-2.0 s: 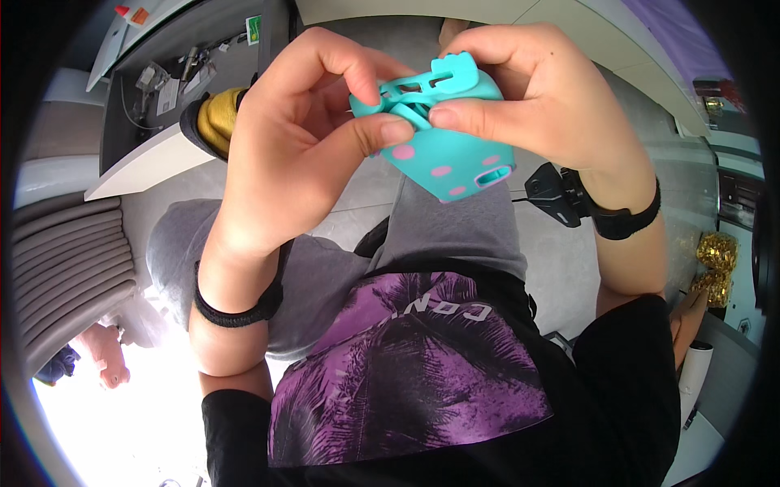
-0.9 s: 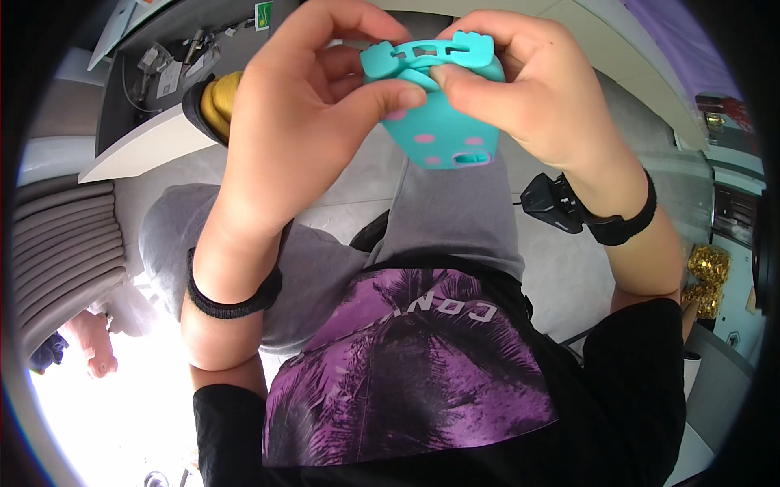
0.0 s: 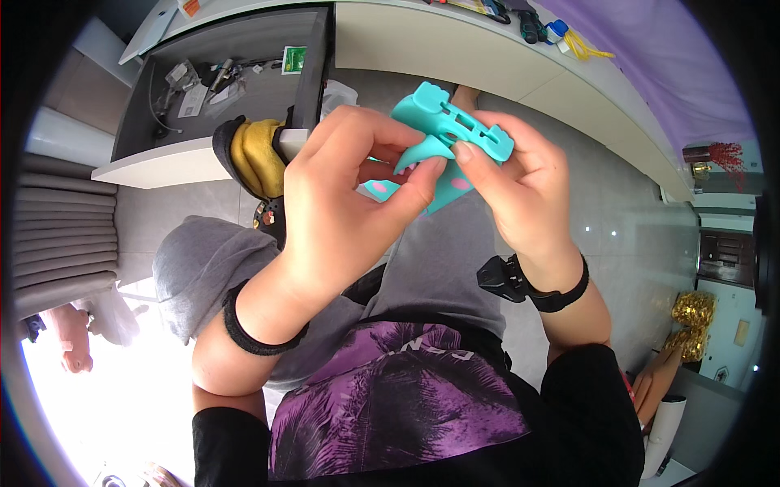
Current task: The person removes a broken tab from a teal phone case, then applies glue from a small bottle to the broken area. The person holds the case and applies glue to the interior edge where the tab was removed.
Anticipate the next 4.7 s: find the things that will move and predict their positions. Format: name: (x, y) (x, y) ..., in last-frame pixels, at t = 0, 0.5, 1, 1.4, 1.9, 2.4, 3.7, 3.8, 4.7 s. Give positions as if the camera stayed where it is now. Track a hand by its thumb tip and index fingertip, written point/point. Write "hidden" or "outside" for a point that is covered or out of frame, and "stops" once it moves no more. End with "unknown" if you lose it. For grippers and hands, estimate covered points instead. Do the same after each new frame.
teal phone case with pink dots: (448, 144) (451, 149) (428, 153) (449, 200) (441, 203) (418, 203) (474, 318) (521, 324) (537, 441)
small teal tail-shaped tab: (420, 152) (419, 161) (427, 157) (439, 189) (427, 158) hidden hidden hidden hidden
left hand: (429, 166)/(413, 141) (430, 177)/(417, 143) (413, 170)/(414, 153) (427, 200)/(430, 176) (420, 174)/(438, 145) (397, 138)/(413, 148) (411, 363)/(420, 343) (441, 377)/(439, 368) (463, 486)/(437, 472)
right hand: (454, 150)/(455, 125) (456, 174)/(454, 134) (475, 205)/(455, 146) (466, 201)/(474, 177) (465, 177)/(473, 161) (471, 160)/(466, 130) (496, 308)/(498, 292) (540, 279)/(547, 271) (597, 373)/(613, 369)

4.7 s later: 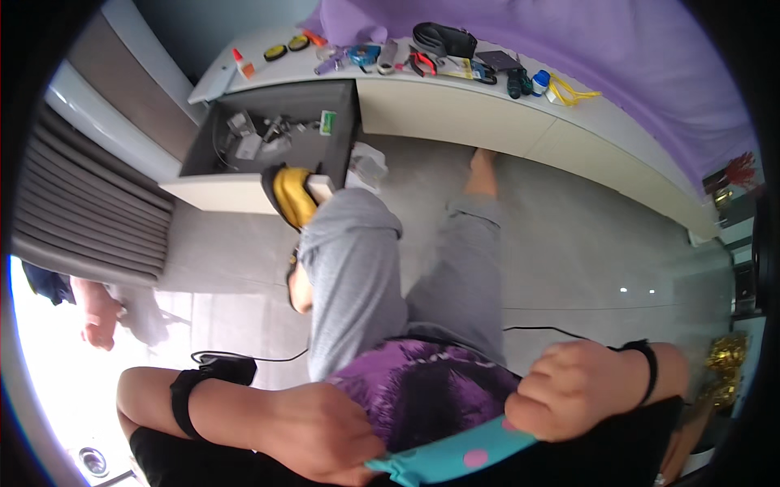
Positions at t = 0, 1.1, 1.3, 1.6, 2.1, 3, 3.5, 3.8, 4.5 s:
teal phone case with pink dots: (461, 453) (434, 258) (425, 255) (381, 264) (384, 286) (371, 307) (371, 297) (372, 295) (370, 217)
small teal tail-shaped tab: hidden (370, 249) (361, 256) hidden hidden (435, 255) (419, 270) (404, 256) (383, 163)
left hand: (371, 470)/(355, 451) (384, 255)/(388, 244) (370, 260)/(378, 256) (382, 274)/(378, 246) (360, 290)/(376, 259) (357, 330)/(364, 301) (365, 280)/(368, 263) (369, 278)/(369, 261) (330, 189)/(333, 172)
right hand: (551, 403)/(567, 398) (466, 281)/(438, 253) (448, 278)/(437, 261) (420, 303)/(405, 271) (445, 251)/(443, 239) (437, 274)/(445, 253) (418, 284)/(411, 263) (402, 269)/(398, 247) (378, 175)/(381, 157)

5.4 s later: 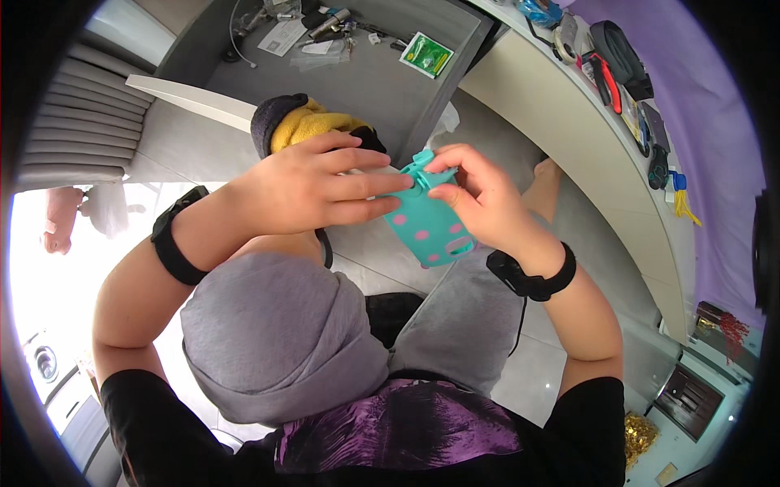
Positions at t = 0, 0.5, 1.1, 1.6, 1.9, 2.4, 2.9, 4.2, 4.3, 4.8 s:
teal phone case with pink dots: (427, 217) (426, 215) (418, 232) (412, 230) (414, 234) (422, 256) (498, 304) outside (491, 477) (517, 385)
small teal tail-shaped tab: (436, 178) (441, 180) (439, 222) (441, 212) (430, 205) (437, 175) (599, 300) hidden hidden (583, 380)
left hand: (355, 202)/(377, 199) (374, 207)/(386, 201) (378, 221)/(390, 214) (383, 221)/(398, 194) (377, 217)/(396, 212) (378, 203)/(394, 196) (394, 201)/(453, 192) outside (433, 482)/(434, 477) (464, 359)/(463, 329)
right hand: (428, 193)/(429, 174) (439, 193)/(438, 172) (443, 232)/(443, 213) (434, 226)/(435, 200) (431, 218)/(429, 198) (433, 182)/(429, 180) (564, 316)/(575, 270) outside (539, 469)/(568, 455) (549, 388)/(562, 383)

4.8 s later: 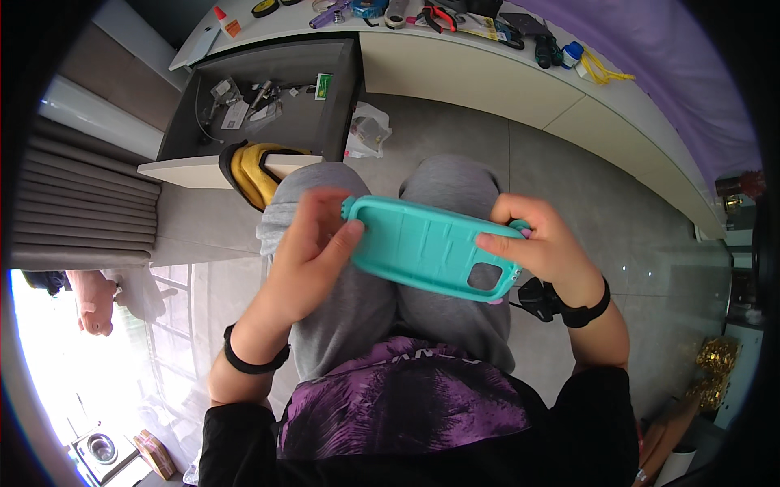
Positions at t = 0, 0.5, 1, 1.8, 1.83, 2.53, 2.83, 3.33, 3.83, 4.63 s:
teal phone case with pink dots: (433, 247) (423, 233) (431, 206) (443, 246) (444, 246) (450, 246) (447, 250) (446, 255) (429, 266) (435, 252)
small teal tail-shaped tab: (519, 226) hidden hidden (521, 233) (521, 233) (525, 224) (524, 229) (526, 238) (492, 239) (481, 238)
left hand: (354, 224)/(350, 207) (377, 212)/(394, 215) (396, 208)/(411, 188) (392, 233)/(419, 216) (392, 233)/(420, 217) (396, 228)/(426, 217) (423, 252)/(435, 226) (390, 233)/(428, 207) (397, 227)/(424, 218) (433, 272)/(440, 246)
right hand: (478, 245)/(502, 242) (464, 256)/(488, 254) (484, 255)/(489, 257) (484, 238)/(493, 220) (484, 235)/(492, 220) (489, 222)/(493, 219) (489, 230)/(495, 224) (488, 238)/(493, 235) (499, 254)/(472, 222) (466, 250)/(480, 219)

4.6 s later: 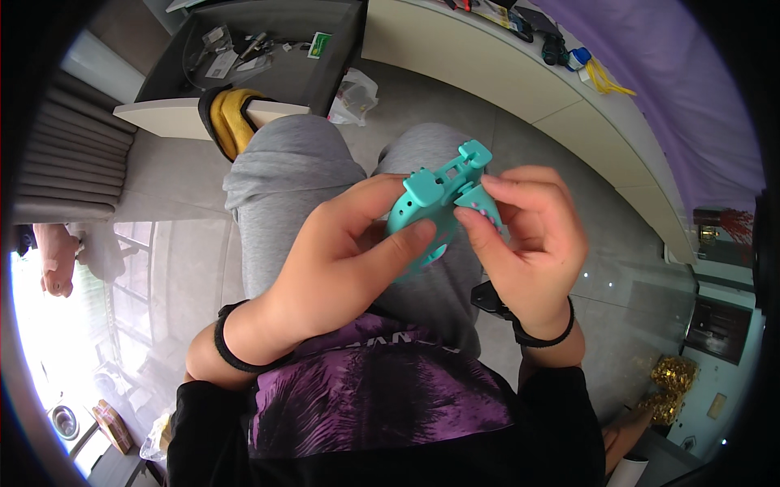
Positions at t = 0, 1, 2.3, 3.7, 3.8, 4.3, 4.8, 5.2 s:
teal phone case with pink dots: (429, 213) (435, 234) (497, 228) (478, 262) (475, 263) (453, 266) (448, 264) (457, 266)
small teal tail-shaped tab: (480, 205) (485, 209) (541, 232) (516, 212) (515, 210) (491, 212) (478, 207) (487, 213)
left hand: (425, 234)/(433, 208) (428, 230)/(440, 212) (521, 241)/(519, 215) (503, 218)/(504, 213) (500, 215)/(500, 209) (475, 223)/(469, 221) (464, 223)/(461, 214) (474, 225)/(467, 216)
right hand: (461, 216)/(484, 182) (466, 228)/(487, 191) (530, 235)/(538, 215) (515, 217)/(525, 217) (513, 214)/(524, 213) (492, 219)/(497, 216) (480, 211)/(483, 215) (487, 222)/(490, 221)

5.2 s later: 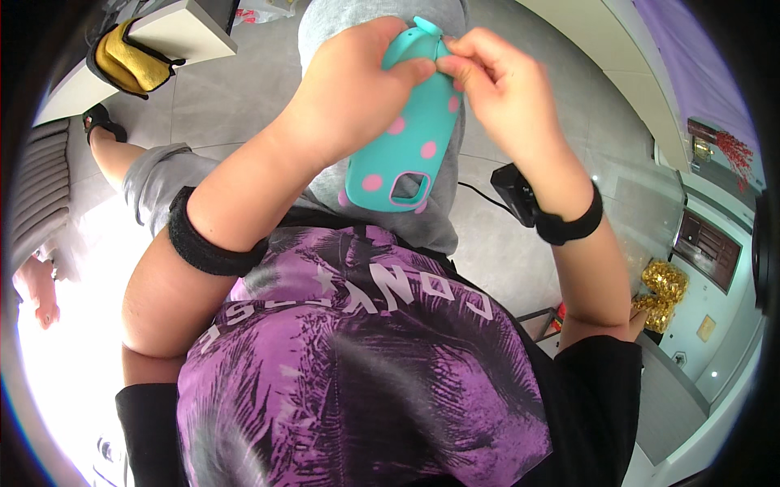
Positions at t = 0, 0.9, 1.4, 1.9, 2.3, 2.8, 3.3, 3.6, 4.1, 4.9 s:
teal phone case with pink dots: (409, 125) (411, 124) (405, 103) (395, 99) (404, 104) (421, 117) (418, 109) (411, 108) (429, 90) (420, 104)
small teal tail-shaped tab: (444, 50) (445, 56) (427, 33) (431, 33) (437, 38) (449, 47) (446, 43) (438, 48) (469, 38) (441, 30)
left hand: (424, 63)/(414, 57) (427, 70)/(411, 59) (408, 64)/(383, 48) (399, 44)/(392, 38) (412, 48)/(401, 50) (428, 55)/(415, 43) (423, 62)/(414, 46) (413, 50)/(407, 54) (420, 49)/(439, 40) (408, 34)/(407, 22)
right hand: (445, 62)/(450, 61) (451, 69)/(446, 56) (429, 53)/(434, 31) (437, 53)/(436, 32) (459, 60)/(445, 41) (455, 58)/(471, 55) (450, 55)/(457, 50) (453, 65)/(446, 47) (464, 56)/(470, 36) (450, 55)/(440, 42)

